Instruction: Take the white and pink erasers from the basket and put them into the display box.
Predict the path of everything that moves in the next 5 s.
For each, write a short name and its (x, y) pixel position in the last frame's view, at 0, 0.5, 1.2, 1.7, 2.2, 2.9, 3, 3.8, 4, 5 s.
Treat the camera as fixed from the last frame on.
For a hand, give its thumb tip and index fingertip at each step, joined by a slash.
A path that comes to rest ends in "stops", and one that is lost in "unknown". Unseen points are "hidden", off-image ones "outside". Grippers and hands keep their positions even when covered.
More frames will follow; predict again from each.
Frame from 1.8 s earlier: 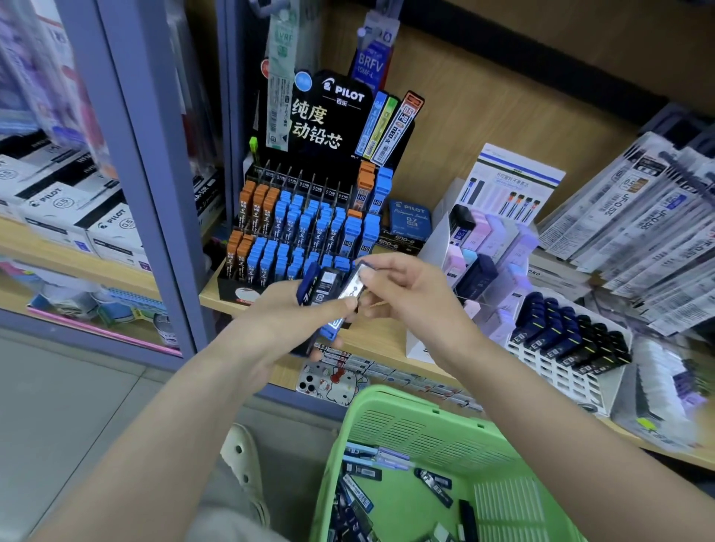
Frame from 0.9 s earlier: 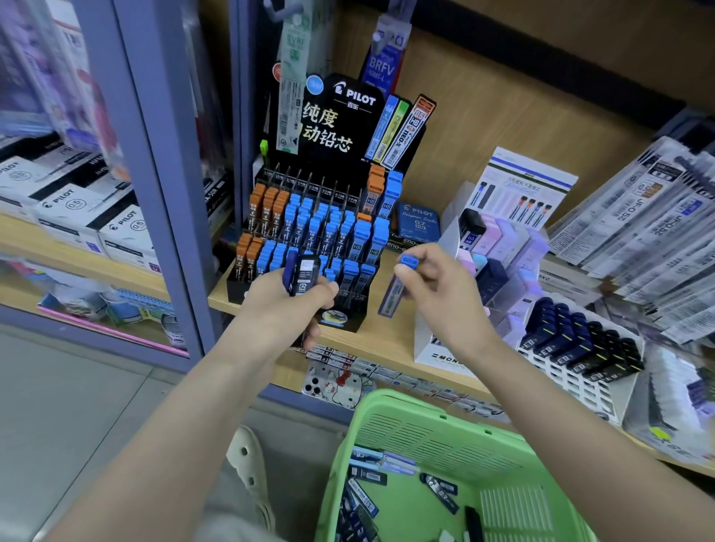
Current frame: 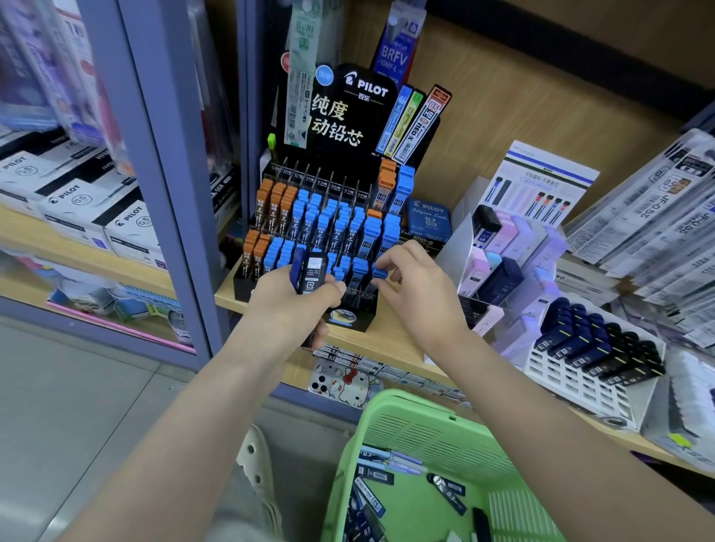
black-capped striped MONO lead case: (314, 273) (316, 276) (382, 308) (416, 339) (498, 376) (495, 331) (483, 330) (477, 318) stops
blue-capped pencil lead case: hidden hidden hidden (367, 288) (451, 323) (455, 321) (452, 319) (465, 330) (488, 330) (397, 280)
navy lead case with yellow stripe: (297, 268) (301, 272) (343, 322) (352, 291) (444, 318) (443, 311) (441, 309) (447, 323) (468, 333) (335, 295)
left hand: (340, 280)/(335, 286) (348, 278)/(339, 294) (380, 283)/(389, 311) (389, 300)/(399, 295) (487, 337)/(486, 337) (457, 317)/(463, 328) (456, 314)/(458, 324) (465, 306)/(493, 311) (489, 316)/(513, 319) (334, 298)/(330, 307)
right hand: (375, 276)/(376, 264) (379, 277)/(379, 260) (401, 280)/(398, 280) (421, 380)/(428, 352) (496, 400)/(497, 390) (509, 321)/(498, 309) (495, 321)/(482, 307) (489, 333)/(481, 356) (496, 362)/(496, 361) (406, 279)/(402, 269)

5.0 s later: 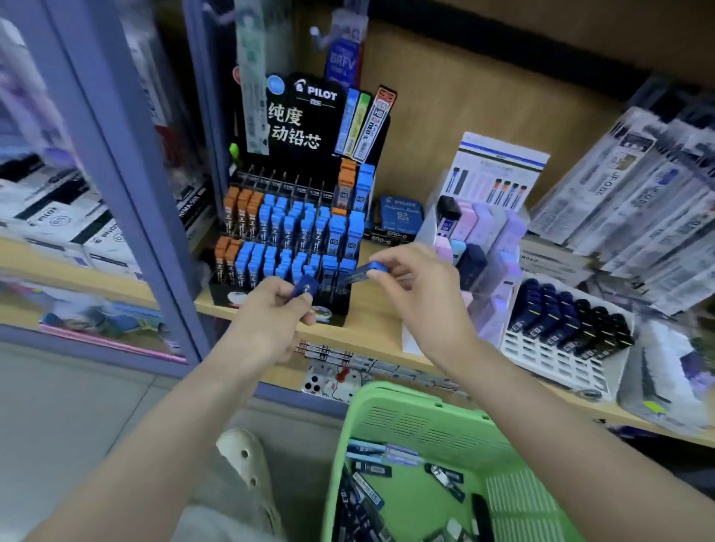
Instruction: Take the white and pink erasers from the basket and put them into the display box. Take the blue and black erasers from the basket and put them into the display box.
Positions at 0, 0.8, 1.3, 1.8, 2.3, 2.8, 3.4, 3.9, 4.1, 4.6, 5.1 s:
blue-capped pencil lead case: (363, 273) (352, 281) (346, 280) (346, 282) (346, 282) (346, 282) (346, 282) (346, 282) (346, 282) (346, 282) hidden
navy lead case with yellow stripe: (304, 291) (292, 284) (299, 283) (329, 322) (418, 392) (569, 402) (565, 341) (556, 338) stops
left hand: (304, 294)/(299, 302) (291, 283)/(289, 292) (294, 287)/(294, 291) (331, 321)/(322, 302) (439, 382)/(442, 377) (588, 389)/(587, 381) (546, 386)/(554, 355) (505, 406)/(524, 368) (504, 405)/(524, 368) (497, 436)/(524, 408) (412, 523)/(414, 490)
right hand: (370, 271)/(366, 261) (353, 267)/(348, 258) (343, 277)/(343, 265) (348, 323)/(348, 317) (433, 395)/(430, 346) (597, 399)/(609, 380) (591, 338)/(585, 324) (578, 326)/(563, 315) (579, 328)/(566, 310) (603, 388)/(595, 372) (467, 516)/(451, 493)

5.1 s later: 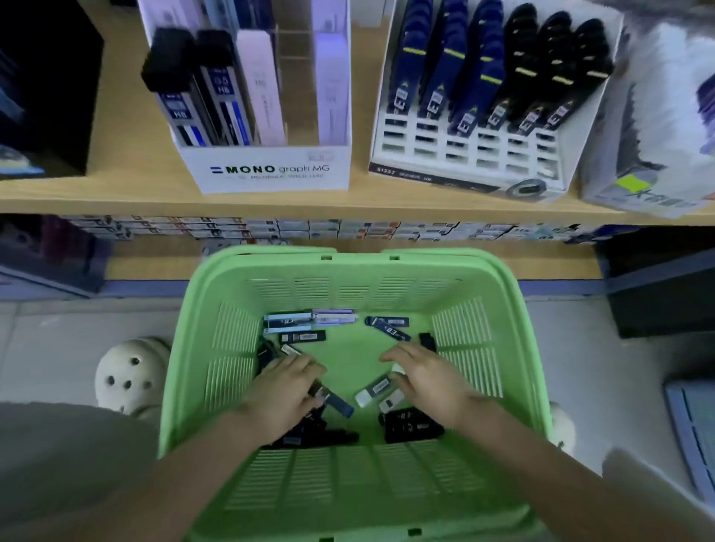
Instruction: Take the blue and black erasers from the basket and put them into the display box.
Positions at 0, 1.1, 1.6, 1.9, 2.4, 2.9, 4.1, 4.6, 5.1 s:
white-capped clear lead case: (373, 390) (326, 354) (271, 350) (268, 355) (262, 358) (255, 380) (287, 340) (56, 345) outside
blue-capped pencil lead case: (334, 401) (334, 401) hidden hidden hidden (346, 405) (403, 353) (315, 304) outside
black lead case with yellow stripe: hidden hidden hidden hidden hidden (321, 388) (324, 300) (106, 284) outside
navy lead case with yellow stripe: hidden (308, 359) (285, 334) (282, 338) (277, 341) (265, 361) (300, 315) (82, 305) outside
left hand: (329, 388)/(334, 354) (306, 342)/(312, 348) (284, 337)/(283, 339) (282, 344)/(282, 347) (278, 347)/(281, 352) (279, 370)/(276, 385) (341, 329)/(357, 343) (139, 310)/(178, 337) outside
right hand: (392, 368)/(375, 349) (329, 359)/(330, 349) (326, 394)/(330, 370) (308, 418)/(321, 389) (305, 420)/(312, 397) (323, 388)/(323, 380) (395, 400)/(383, 376) (254, 323)/(233, 326) outside

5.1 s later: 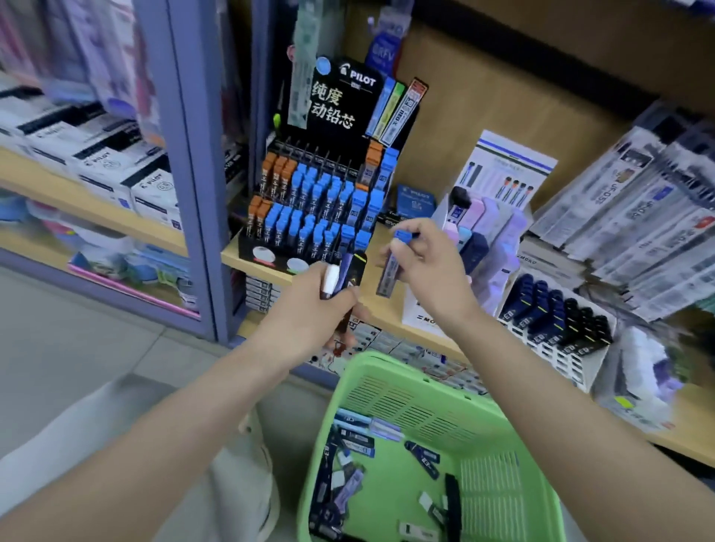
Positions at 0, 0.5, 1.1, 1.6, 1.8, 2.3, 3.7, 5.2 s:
white-capped clear lead case: (330, 280) (272, 246) (277, 242) (287, 245) (309, 255) (405, 324) (523, 355) (531, 341)
blue-capped pencil lead case: (393, 263) (351, 239) (345, 246) (355, 244) (357, 246) (362, 251) stops
black lead case with yellow stripe: (353, 275) (291, 243) (294, 235) (307, 241) (335, 251) (431, 345) (604, 351) (636, 352)
navy lead case with yellow stripe: (342, 274) (285, 240) (288, 235) (299, 239) (322, 250) (417, 324) (522, 370) (543, 368)
left hand: (357, 282)/(354, 287) (297, 245)/(299, 246) (299, 242)/(304, 245) (314, 245)/(314, 245) (339, 256)/(339, 257) (439, 335)/(437, 337) (549, 363)/(546, 374) (556, 351)/(552, 358)
right hand: (391, 239)/(390, 230) (349, 222)/(351, 215) (346, 238)/(347, 229) (351, 223)/(352, 216) (349, 231)/(342, 235) (440, 332)/(444, 323) (614, 348)/(607, 338) (541, 371)/(551, 357)

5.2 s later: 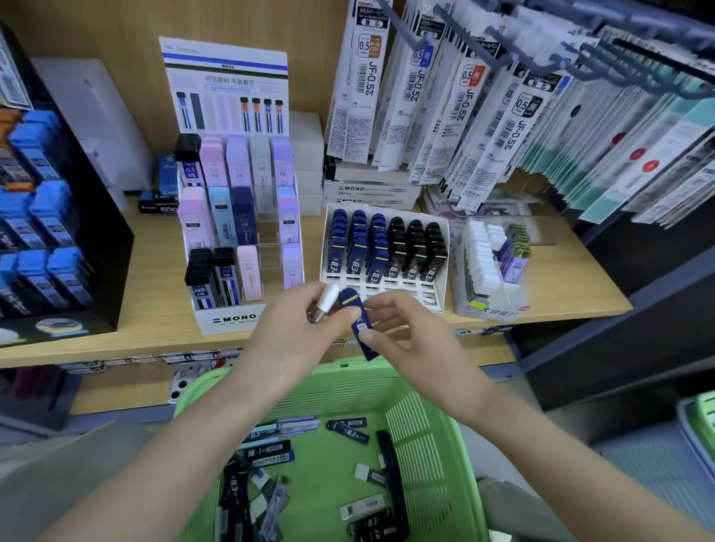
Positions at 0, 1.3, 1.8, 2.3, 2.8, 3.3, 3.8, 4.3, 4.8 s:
white-capped clear lead case: (324, 303) (306, 285) (305, 281) (352, 314) (573, 263) (518, 240) (496, 240) stops
navy lead case with yellow stripe: (359, 323) (361, 263) (359, 264) stops
left hand: (358, 300)/(353, 312) (320, 282)/(315, 284) (324, 276)/(322, 278) (366, 322)/(352, 323) (463, 278)/(470, 271) (499, 277)/(499, 254) (500, 279)/(497, 259) (476, 285)/(462, 275) (323, 468)/(329, 443)
right hand: (357, 328)/(362, 307) (357, 254)/(364, 241) (358, 256)/(359, 248) (350, 317)/(357, 305) (586, 246)/(595, 238) (517, 232)/(517, 225) (503, 242)/(498, 231) (520, 255)/(517, 246) (410, 421)/(404, 410)

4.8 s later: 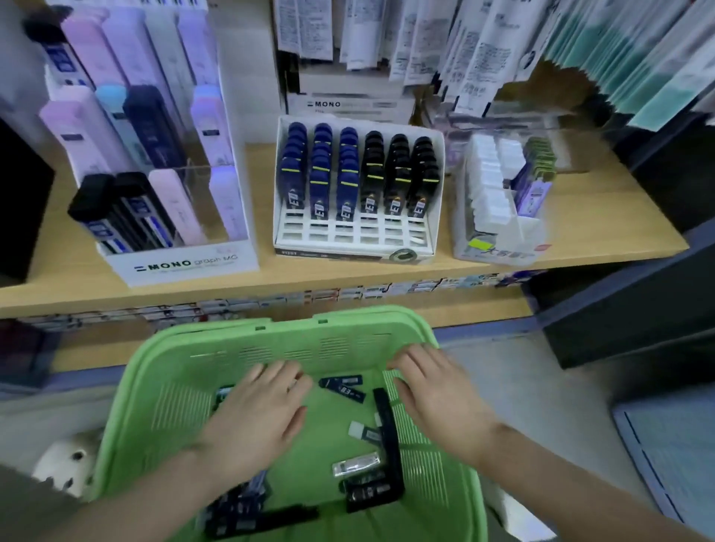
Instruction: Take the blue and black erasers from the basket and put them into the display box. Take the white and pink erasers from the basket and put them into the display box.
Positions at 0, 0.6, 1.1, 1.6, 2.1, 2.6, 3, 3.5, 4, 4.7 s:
navy lead case with yellow stripe: (342, 389) (342, 389) (322, 401) (251, 408) (210, 407) (208, 419) (206, 426) (218, 431) (205, 409) (183, 357)
light blue lead case: hidden (254, 398) (258, 401) (234, 409) (222, 396) (221, 408) (219, 414) (234, 417) (207, 381) (214, 331)
white-capped clear lead case: hidden hidden (266, 451) (266, 451) (266, 451) (266, 451) (282, 438) (281, 416) (234, 413) (216, 407)
blue-capped pencil lead case: (262, 417) (262, 417) (262, 417) (262, 424) (261, 431) (267, 433) (285, 434) (295, 401) (265, 384) (317, 357)
left hand: (297, 433)/(303, 407) (255, 416)/(241, 386) (251, 408)/(249, 406) (263, 396)/(265, 397) (225, 408)/(227, 408) (224, 419)/(228, 421) (222, 426)/(227, 426) (242, 430)/(242, 439) (235, 384)/(241, 397) (271, 330)/(266, 317)
right hand: (397, 384)/(390, 372) (339, 399)/(345, 365) (326, 402)/(333, 390) (268, 435)/(259, 402) (275, 469)/(268, 411) (270, 469)/(275, 429) (297, 443)/(297, 426) (301, 419)/(297, 416) (265, 393)/(251, 393) (317, 350)/(318, 333)

